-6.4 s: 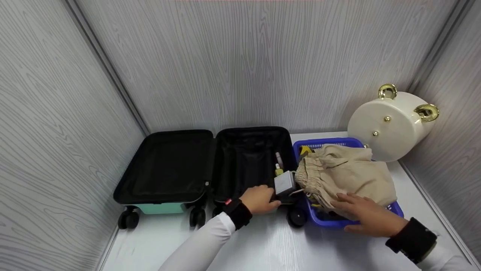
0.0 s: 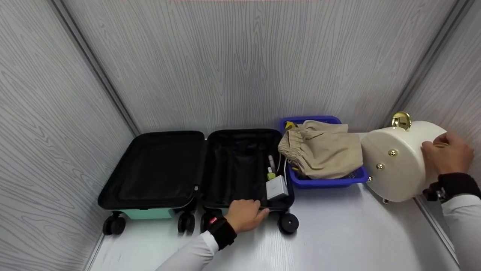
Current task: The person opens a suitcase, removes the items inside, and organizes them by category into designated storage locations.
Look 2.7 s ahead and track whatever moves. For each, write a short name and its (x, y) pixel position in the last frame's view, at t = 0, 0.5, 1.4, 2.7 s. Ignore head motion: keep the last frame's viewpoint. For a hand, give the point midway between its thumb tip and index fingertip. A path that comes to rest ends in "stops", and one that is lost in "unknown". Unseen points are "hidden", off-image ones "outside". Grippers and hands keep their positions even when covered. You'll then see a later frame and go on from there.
cream cosmetic organizer with gold ears: hidden (410, 179) (416, 186) (373, 215)

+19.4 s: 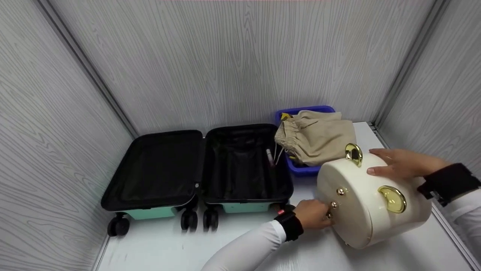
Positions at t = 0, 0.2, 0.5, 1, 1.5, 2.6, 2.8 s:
left hand: (324, 215) (321, 214) (319, 214) (313, 216) (301, 220) (273, 160) (272, 163)

